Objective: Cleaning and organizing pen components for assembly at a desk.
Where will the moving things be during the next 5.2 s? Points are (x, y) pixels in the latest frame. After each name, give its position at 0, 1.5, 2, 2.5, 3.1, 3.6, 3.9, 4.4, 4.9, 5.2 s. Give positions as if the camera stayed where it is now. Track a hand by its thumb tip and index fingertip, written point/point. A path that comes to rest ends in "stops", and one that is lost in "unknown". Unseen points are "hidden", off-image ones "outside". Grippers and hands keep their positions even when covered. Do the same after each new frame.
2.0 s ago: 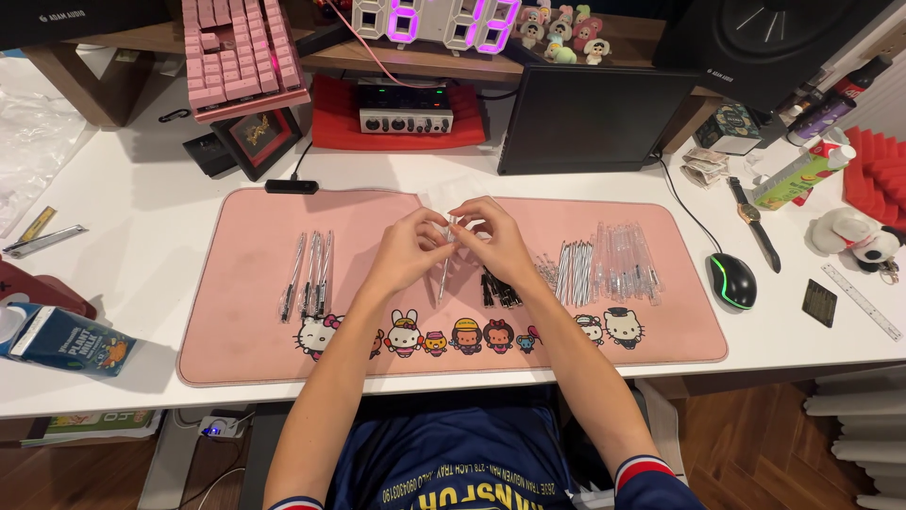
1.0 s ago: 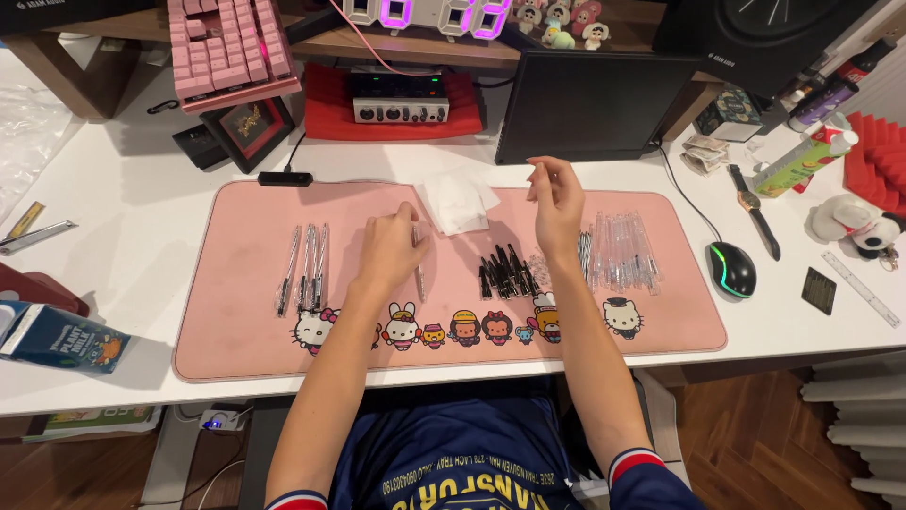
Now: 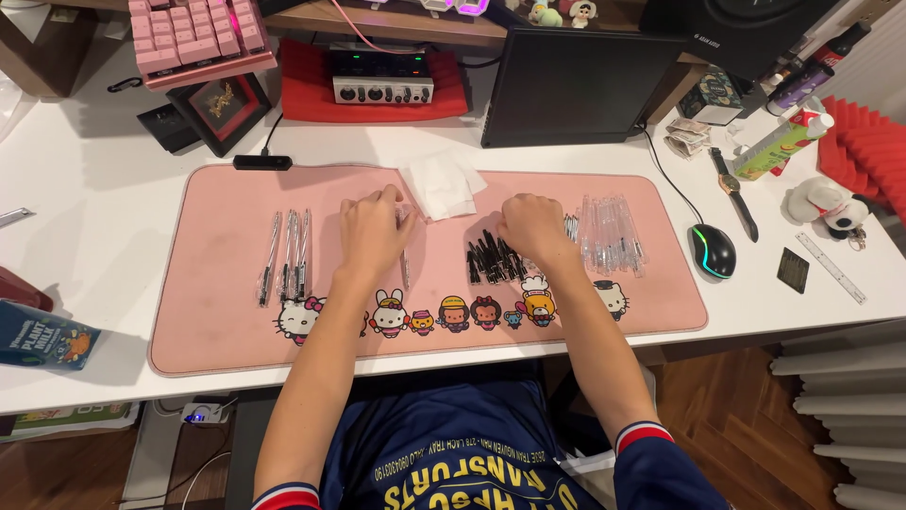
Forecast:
clear pen barrel with white refill: (402, 248) (410, 286) stops
black pen clicker part: hidden (388, 153) (424, 170) (440, 179) (444, 184) (448, 188) (449, 188) (447, 178) stops
white tissue: (442, 186) (435, 177) (454, 165) (435, 182) (442, 199) (447, 189) (447, 189) (443, 208) stops
left hand: (409, 215)/(399, 203) (390, 176)/(399, 177) (420, 189)/(426, 194) (431, 195)/(439, 212) (444, 204)/(447, 222) (443, 206)/(445, 218) (443, 203)/(445, 211) (440, 201)/(438, 208) (437, 202)/(438, 201) (435, 202)/(434, 202)
right hand: (508, 223)/(515, 230) (427, 206)/(434, 205) (467, 171)/(464, 173) (445, 182)/(450, 163) (450, 177)/(444, 180) (456, 171)/(449, 174) (461, 170)/(453, 177) (445, 178)/(441, 182) (445, 178)/(444, 185) (442, 179)/(437, 182)

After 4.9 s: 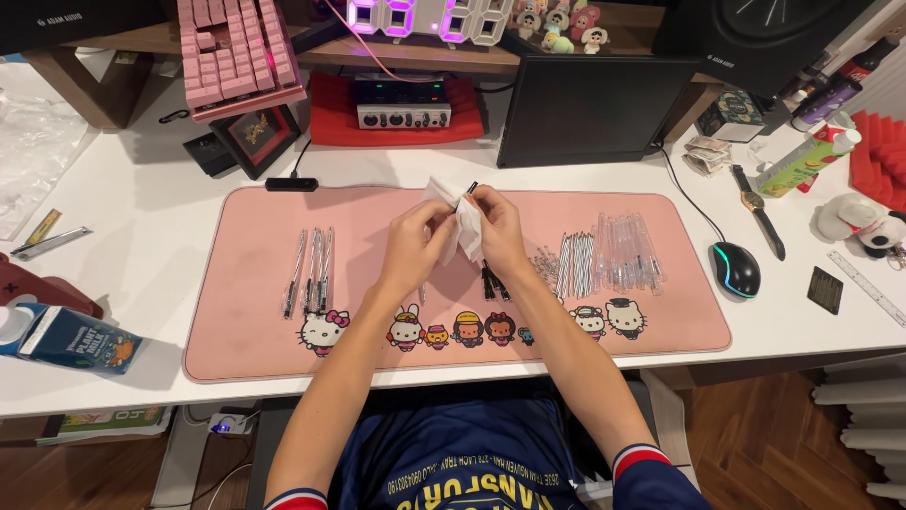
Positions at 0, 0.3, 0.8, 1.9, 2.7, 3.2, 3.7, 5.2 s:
black pen clicker part: (469, 191) (464, 193) (464, 191) (440, 213) stops
white tissue: (460, 220) (457, 220) (457, 229) (440, 257) stops
left hand: (453, 218)/(454, 217) (452, 218)/(450, 218) (455, 220)/(446, 221) (440, 205)/(434, 200) (442, 205)/(444, 197) (442, 208)/(437, 202) (448, 211)/(437, 204) (434, 201)/(429, 199)
right hand: (462, 195)/(461, 202) (458, 196)/(454, 199) (456, 201)/(454, 205) (442, 219)/(437, 226) stops

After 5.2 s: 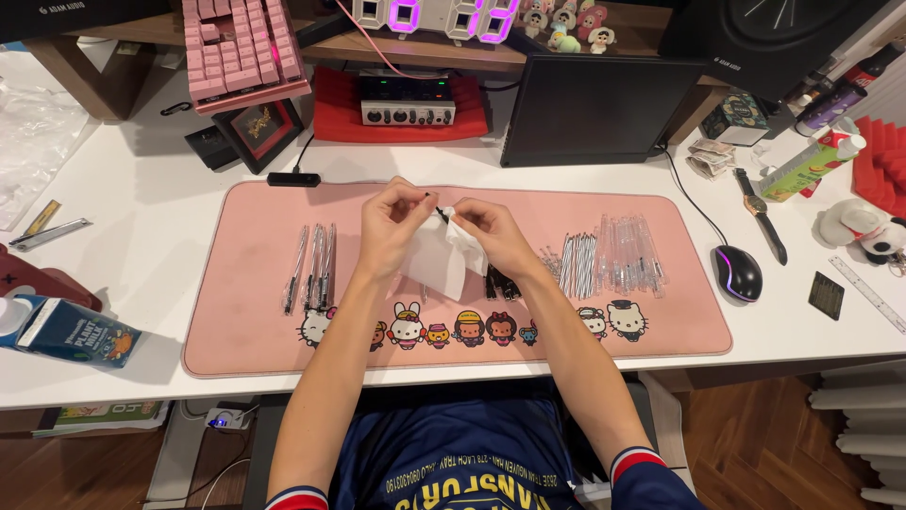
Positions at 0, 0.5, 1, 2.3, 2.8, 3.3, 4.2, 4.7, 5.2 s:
black pen clicker part: (440, 213) (436, 205) hidden (440, 201) (456, 205) (462, 199) (473, 190) (461, 192) (474, 190)
white tissue: (443, 254) (442, 250) (462, 209) (456, 233) (463, 220) stops
left hand: (437, 199)/(432, 197) (427, 190)/(423, 193) (399, 179)/(409, 173) (451, 205)/(447, 194) (450, 213)/(450, 206) (457, 216)/(458, 215) (457, 220)/(455, 216) (451, 209)/(449, 209) (450, 220)/(451, 212)
right hand: (446, 216)/(446, 222) (447, 216)/(448, 222) (489, 182)/(482, 185) (464, 194)/(462, 197) (482, 187)/(480, 189) (472, 194)/(467, 194) (465, 195)/(463, 201) (476, 188)/(469, 192) (466, 194)/(466, 203)

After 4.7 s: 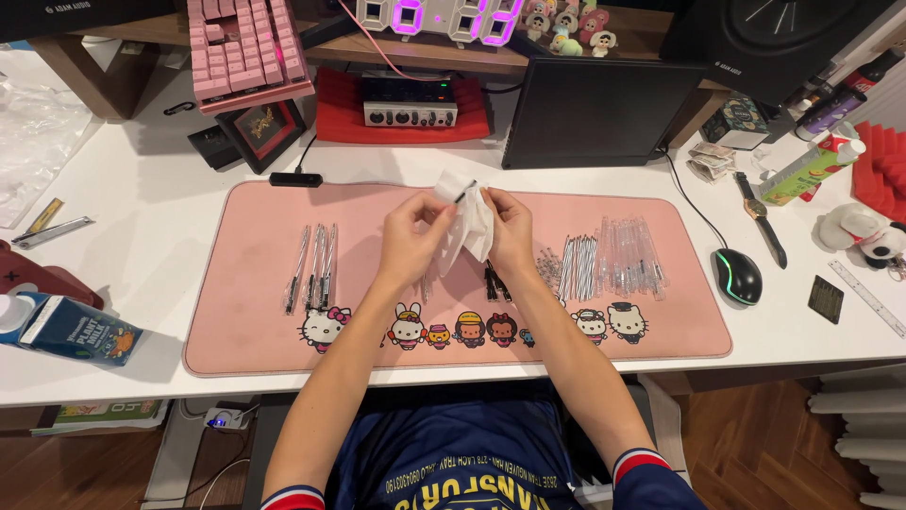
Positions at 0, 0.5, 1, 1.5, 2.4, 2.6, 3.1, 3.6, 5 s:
clear pen barrel with white refill: (425, 286) (425, 286) (425, 286) (425, 286) (425, 286) (425, 286) (425, 286) (425, 286) (422, 261)
black pen clicker part: (464, 193) (477, 191) (461, 187) hidden hidden (460, 210) (445, 180) (431, 174) (495, 174)
white tissue: (464, 221) (463, 223) (464, 224) (464, 215) (467, 214) (467, 213) (503, 161) (463, 204) (476, 207)
left hand: (454, 210)/(452, 210) (453, 221)/(454, 213) (449, 205)/(447, 208) (457, 217)/(455, 217) (460, 217)/(455, 219) (460, 216)/(456, 219) (434, 199)/(432, 203) (423, 193)/(421, 200) (431, 252)/(411, 260)
right hand: (478, 189)/(472, 193) (469, 195)/(468, 204) (480, 189)/(477, 197) (479, 191)/(474, 194) (481, 189)/(477, 193) (485, 187)/(480, 192) (510, 148)/(516, 150) (459, 209)/(462, 194) (509, 180)/(504, 174)

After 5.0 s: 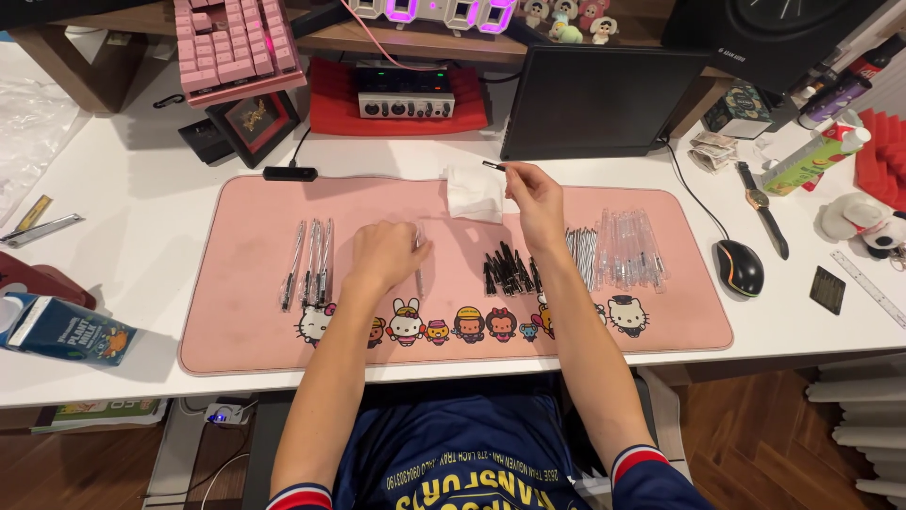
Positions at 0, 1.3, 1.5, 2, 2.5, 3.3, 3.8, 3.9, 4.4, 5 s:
clear pen barrel with white refill: (420, 256) (431, 201) (442, 202) (447, 202) (445, 204) (452, 208) (449, 208) (451, 208) (461, 208) (461, 206)
black pen clicker part: (494, 166) (493, 175) (492, 170) (495, 175) (491, 177) (475, 190) (473, 189) (474, 188) (484, 180) (481, 176)
left hand: (430, 246)/(409, 254) (429, 203)/(440, 190) (435, 208)/(442, 188) (439, 209)/(443, 195) (441, 209)/(444, 196) (449, 218)/(450, 204) (448, 216)/(451, 202) (448, 217)/(452, 202) (445, 220)/(453, 224) (450, 220)/(457, 219)
right hand: (509, 171)/(503, 165) (514, 170)/(509, 161) (513, 170)/(514, 155) (515, 171)/(517, 159) (512, 173)/(512, 161) (485, 184)/(490, 178) (484, 183)/(487, 176) (486, 183)/(488, 176) (495, 178)/(497, 167) (467, 198)/(488, 165)

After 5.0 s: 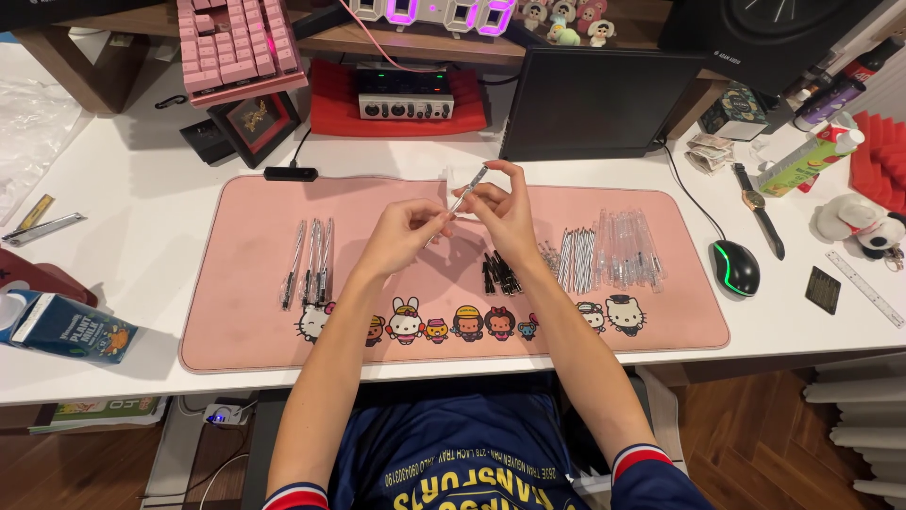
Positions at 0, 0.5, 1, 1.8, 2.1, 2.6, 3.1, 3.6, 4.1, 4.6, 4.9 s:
clear pen barrel with white refill: (459, 203) (463, 209) (467, 206) (459, 207) (466, 205) (467, 207) (473, 219) (466, 210) stops
black pen clicker part: (478, 176) (483, 177) (487, 174) (480, 170) (484, 171) (485, 174) (496, 192) (486, 179) stops
left hand: (448, 219)/(455, 219) (457, 229)/(462, 225) (463, 226)/(467, 223) (460, 219)/(463, 218) (462, 224)/(466, 221) (460, 225)/(465, 222) (465, 236)/(472, 232) (460, 229)/(467, 224) stops
right hand: (464, 198)/(486, 165) (477, 189)/(490, 163) (479, 189)/(497, 159) (464, 197)/(484, 156) (473, 192)/(489, 154) (475, 191)/(492, 152) (513, 172)/(504, 175) (502, 177)/(493, 161) (479, 188)/(485, 162) (480, 186)/(493, 157) (494, 180)/(491, 162)

